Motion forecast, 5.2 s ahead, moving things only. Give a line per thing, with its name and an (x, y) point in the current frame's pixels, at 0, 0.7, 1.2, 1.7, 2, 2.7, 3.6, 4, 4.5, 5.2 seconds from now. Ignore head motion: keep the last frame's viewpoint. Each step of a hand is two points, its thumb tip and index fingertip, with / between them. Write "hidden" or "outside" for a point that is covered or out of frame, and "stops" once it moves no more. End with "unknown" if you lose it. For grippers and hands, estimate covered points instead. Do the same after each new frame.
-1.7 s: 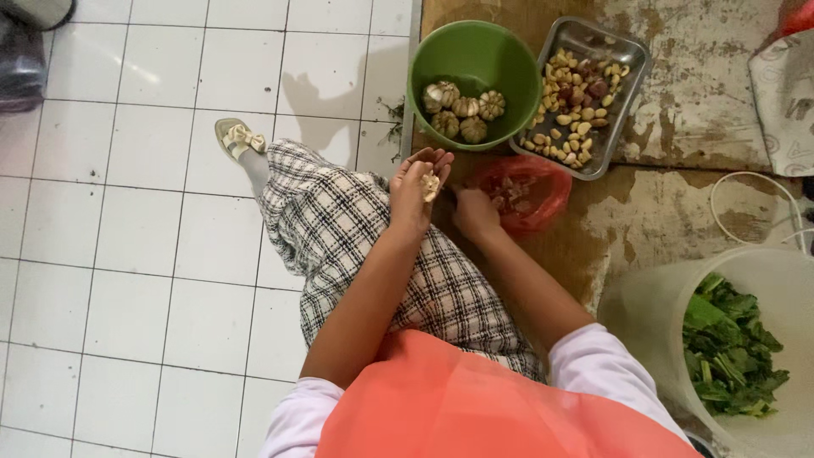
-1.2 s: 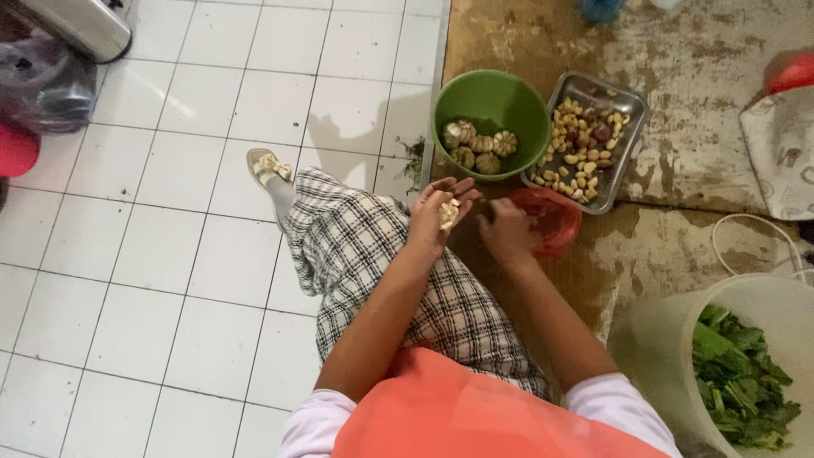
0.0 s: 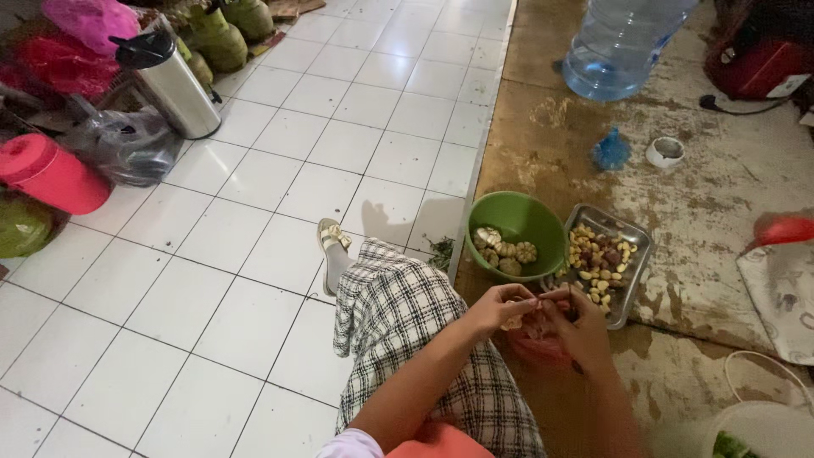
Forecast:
dark-handled kitchen knife: (572, 316) (532, 301) (530, 307) (556, 355) (552, 332) (552, 336) (576, 355) (573, 356) (568, 351) (561, 358)
left hand: (536, 301)/(534, 305) (519, 295)/(521, 292) (518, 298)/(515, 296) (528, 304)/(530, 303) (528, 300)/(535, 297) (529, 300)/(531, 300) (532, 311)/(535, 304) (534, 306)/(537, 303) (529, 297)/(532, 297) (532, 305)/(534, 309)
right hand: (547, 303)/(545, 299) (538, 316)/(536, 291) (533, 319)/(534, 296) (550, 315)/(540, 311) (561, 315)/(548, 316) (558, 320)/(548, 320) (561, 311)/(574, 306) (569, 307)/(561, 305) (574, 320)/(558, 302) (561, 324)/(548, 315)

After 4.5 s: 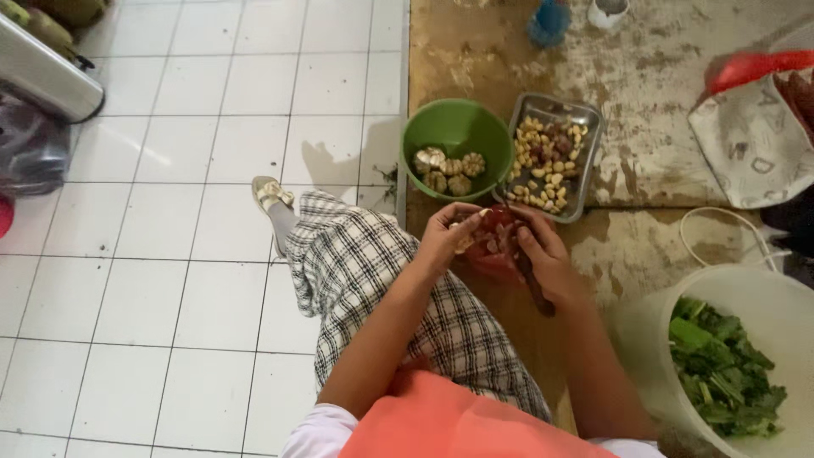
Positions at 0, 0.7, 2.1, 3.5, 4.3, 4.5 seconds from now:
dark-handled kitchen knife: (521, 261) (516, 270) (521, 253) (536, 269) (521, 258) (523, 252)
garlic clove: (482, 212) (490, 223) (499, 237) (498, 235) (494, 229) (496, 228)
left hand: (476, 214)/(481, 212) (482, 221)/(485, 224) (490, 232)/(492, 229) (493, 231)/(493, 232) (492, 229)/(490, 225) (491, 229)/(490, 224)
right hand: (521, 228)/(505, 212) (510, 235)/(497, 229) (526, 235)/(516, 237) (526, 225)/(516, 218) stops

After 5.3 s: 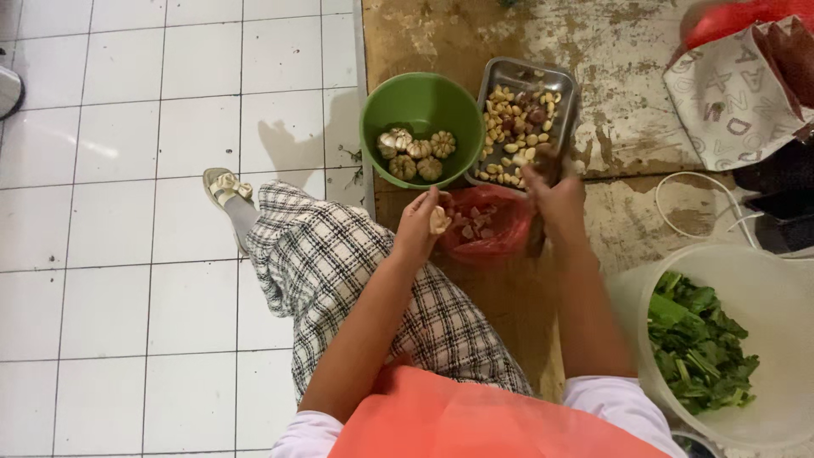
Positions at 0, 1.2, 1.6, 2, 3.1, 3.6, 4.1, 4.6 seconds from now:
dark-handled kitchen knife: (542, 210) hidden hidden hidden (490, 202) (484, 232) (457, 214) (451, 206)
partial garlic bulb: (439, 220) (452, 202) (453, 204) (455, 203) (443, 222) (441, 220) (439, 221) (431, 211)
left hand: (433, 186)/(447, 198) (449, 187)/(457, 189) (448, 191)/(448, 189) (449, 189)/(454, 187) (453, 202)/(463, 189) (449, 196)/(453, 192) (447, 198)/(451, 192) (448, 199)/(443, 200)
right hand: (525, 170)/(536, 156) (450, 212)/(460, 205) (452, 209)/(460, 202) (459, 204)/(462, 200) (464, 197)/(466, 186) (471, 206)/(463, 182) (456, 222)/(456, 189) (453, 213)/(452, 194)

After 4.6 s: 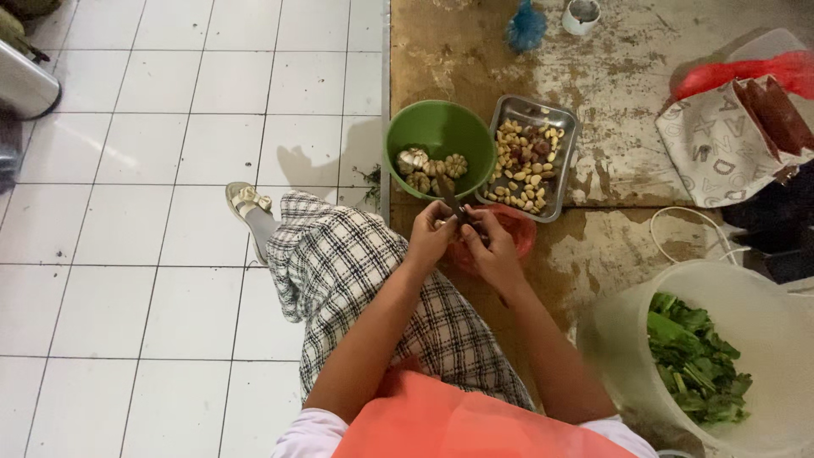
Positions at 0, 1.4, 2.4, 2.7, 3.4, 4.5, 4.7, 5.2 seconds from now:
dark-handled kitchen knife: (463, 219) (482, 246) (484, 257) (479, 243) (499, 233) (528, 224) (510, 246) (486, 260)
partial garlic bulb: (441, 224) hidden (448, 225) (445, 226) (459, 236) (451, 225) (453, 222) (442, 219)
left hand: (458, 214)/(454, 215) (467, 219)/(461, 222) (468, 217)/(465, 219) (467, 219)/(464, 223) (468, 214)/(478, 212) (478, 224)/(478, 213) (477, 223)/(478, 208) (467, 214)/(468, 208)
right hand: (465, 225)/(464, 208) (477, 222)/(472, 224) (482, 224)/(474, 219) (478, 222)/(472, 221) (510, 220)/(490, 222) (500, 219)/(509, 218) (511, 217)/(500, 207) (482, 229)/(472, 215)

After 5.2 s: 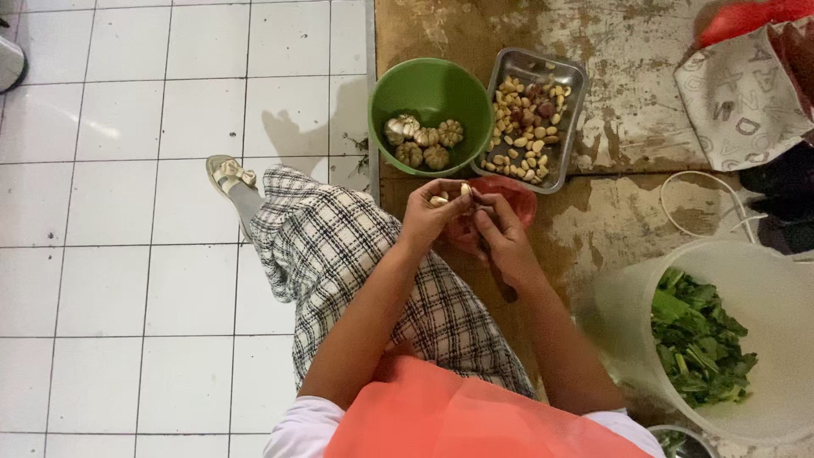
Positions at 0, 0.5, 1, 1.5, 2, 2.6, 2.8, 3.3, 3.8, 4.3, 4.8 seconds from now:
dark-handled kitchen knife: (485, 244) (489, 243) (485, 244) (491, 244) (522, 256) (629, 325) (642, 381) (680, 373) (794, 369) outside (550, 247)
partial garlic bulb: (439, 200) (437, 202) (440, 203) (442, 206) (481, 215) (540, 233) (536, 229) (507, 227) (500, 240) (495, 251) (467, 222)
garlic clove: (466, 190) (466, 189) (467, 192) (469, 198) (511, 211) (577, 243) (570, 241) (535, 236) (527, 251) (520, 241) hidden
white plastic tub of leafy greens: (712, 336) (712, 336) (712, 336) (712, 336) (712, 336) (712, 336) (712, 336) (736, 304) (728, 289) (767, 311) (772, 312)
left hand: (464, 195)/(466, 187) (465, 196)/(467, 184) (467, 199)/(469, 189) (468, 204)/(470, 194) (510, 220)/(513, 206) (568, 249)/(577, 240) (562, 245)/(571, 236) (530, 239)/(537, 227) (524, 253)/(529, 243) (516, 238)/(525, 228) (466, 206)/(469, 202)
right hand: (480, 212)/(470, 196) (485, 207)/(475, 197) (478, 211)/(470, 194) (488, 209)/(477, 206) (528, 231)/(518, 214) (594, 324)/(634, 295) (617, 380)/(659, 373) (661, 365)/(682, 373) (732, 362)/(766, 367) (787, 371)/outside (548, 214)/(556, 210)

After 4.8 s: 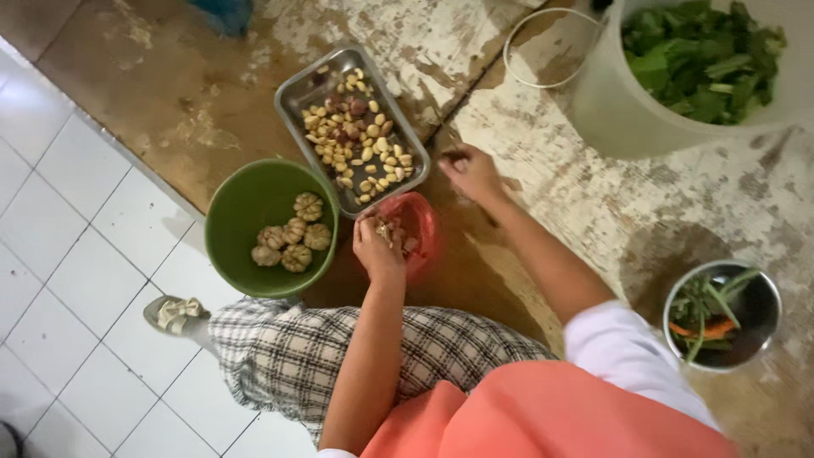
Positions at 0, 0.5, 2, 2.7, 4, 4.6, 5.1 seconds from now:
dark-handled kitchen knife: (468, 184) (461, 131) (526, 214) (456, 234) (462, 257) (464, 255) (444, 242)
partial garlic bulb: (384, 232) (367, 234) (395, 219) (412, 235) (414, 234) (422, 242) (420, 237)
garlic clove: hidden hidden hidden (429, 223) (434, 213) (432, 210) (425, 204)
metal tray of peeled cloves: (352, 130) (388, 107) (401, 80) stops
green bowl of garlic bulbs: (271, 228) (278, 219) (295, 139) stops
red plastic bag of peels: (404, 238) (404, 238) (445, 210) (426, 210) stops
left hand: (371, 221)/(371, 216) (323, 227)/(353, 220) (378, 193)/(404, 198) (428, 224)/(429, 216) (430, 220)/(431, 214) (427, 215)/(431, 207) (423, 212)/(424, 203)
right hand: (440, 162)/(445, 151) (450, 137)/(464, 139) (503, 214)/(511, 208) (452, 240)/(441, 209) (441, 231)/(434, 207) (448, 230)/(437, 211) (429, 239)/(424, 208)

